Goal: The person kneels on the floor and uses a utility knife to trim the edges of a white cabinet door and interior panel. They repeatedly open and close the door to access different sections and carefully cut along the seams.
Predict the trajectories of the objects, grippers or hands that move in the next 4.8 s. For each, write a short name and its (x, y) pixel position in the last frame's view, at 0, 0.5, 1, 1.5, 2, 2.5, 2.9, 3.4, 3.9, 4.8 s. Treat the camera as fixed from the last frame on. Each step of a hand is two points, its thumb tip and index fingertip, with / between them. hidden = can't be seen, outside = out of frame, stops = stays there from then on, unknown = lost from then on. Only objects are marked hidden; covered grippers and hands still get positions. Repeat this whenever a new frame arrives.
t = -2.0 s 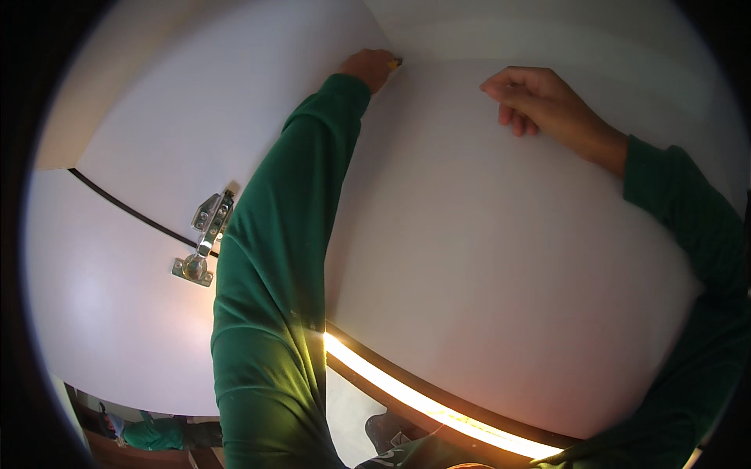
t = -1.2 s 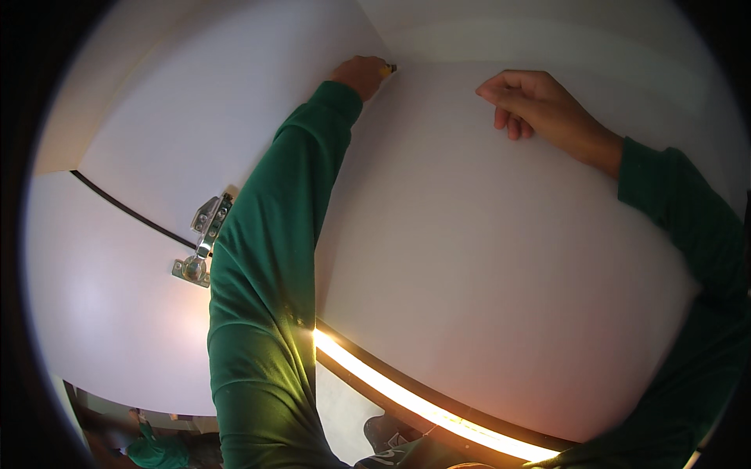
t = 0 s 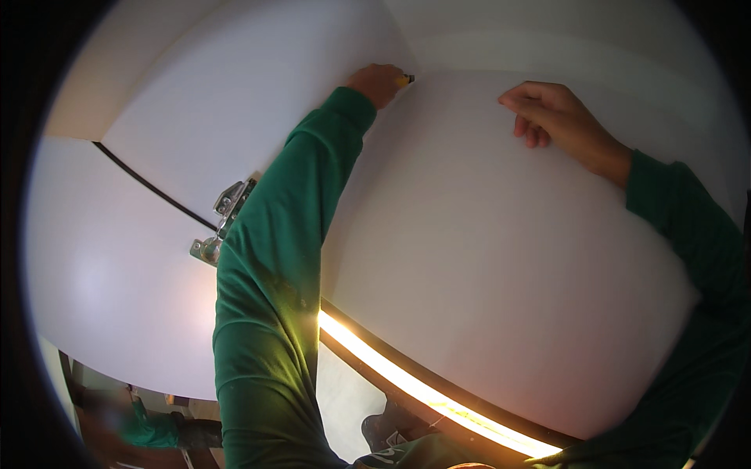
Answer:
yellow and black utility knife: (402, 81) (399, 86) (395, 90) (389, 95) (382, 105) (372, 117) (365, 125) (356, 137) (351, 143) (337, 167)
left hand: (397, 84)/(398, 75) (391, 93)/(391, 82) (387, 95)/(388, 86) (381, 103)/(383, 94) (373, 113)/(377, 104) (355, 124)/(365, 121) (351, 134)/(360, 125) (346, 145)/(355, 133) (345, 155)/(352, 137) (327, 182)/(335, 159)

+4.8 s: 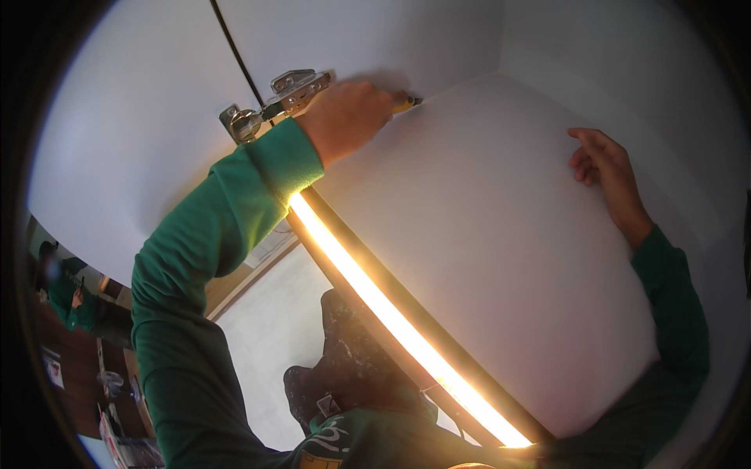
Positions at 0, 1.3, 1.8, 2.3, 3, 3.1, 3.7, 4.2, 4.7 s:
yellow and black utility knife: (401, 107) (382, 121) (370, 127) (361, 134) (350, 144) (349, 144) (414, 81) (403, 77) (402, 78)
left hand: (386, 115)/(403, 99) (361, 133)/(376, 113) (350, 139)/(371, 117) (340, 152)/(356, 127) (322, 166)/(343, 136) (320, 169)/(340, 140) (404, 85)/(413, 72) (398, 81)/(401, 73) (402, 82)/(405, 73)
right hand: (581, 131)/(568, 138) (585, 135)/(571, 141) (582, 132)/(568, 138) (581, 133)/(567, 138) (586, 136)/(573, 142) (587, 137)/(573, 142) (562, 118)/(550, 127) (546, 111)/(535, 119) (547, 106)/(537, 114)

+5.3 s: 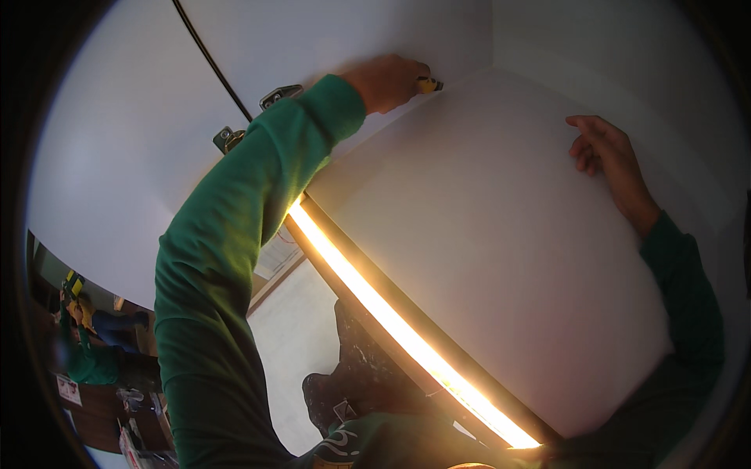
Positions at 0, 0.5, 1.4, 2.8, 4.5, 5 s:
yellow and black utility knife: (426, 86) (423, 87) hidden (423, 102) (405, 125) (526, 153)
left hand: (420, 87)/(423, 80) (419, 89)/(423, 81) (436, 101)/(429, 101) (410, 105)/(417, 97) (379, 161)/(388, 106) (507, 222)/(503, 165)
right hand: (579, 118)/(567, 126) (576, 118)/(565, 125) (579, 133)/(567, 127) (572, 127)/(560, 135) (572, 127)/(556, 134) (539, 116)/(515, 128)

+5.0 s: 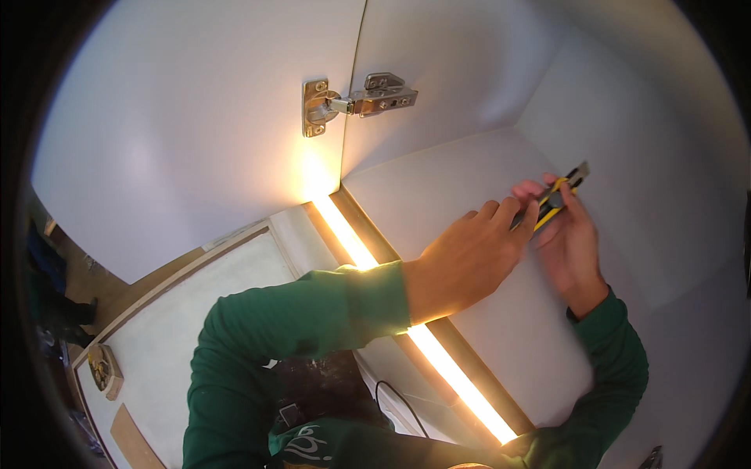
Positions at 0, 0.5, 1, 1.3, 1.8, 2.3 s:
yellow and black utility knife: (552, 203) (499, 155) (490, 152) stops
left hand: (515, 259)/(530, 207) (483, 302)/(482, 243) (445, 323)/(487, 261) stops
right hand: (573, 176)/(544, 176) (490, 158)/(499, 153) (473, 155)/(491, 150) stops

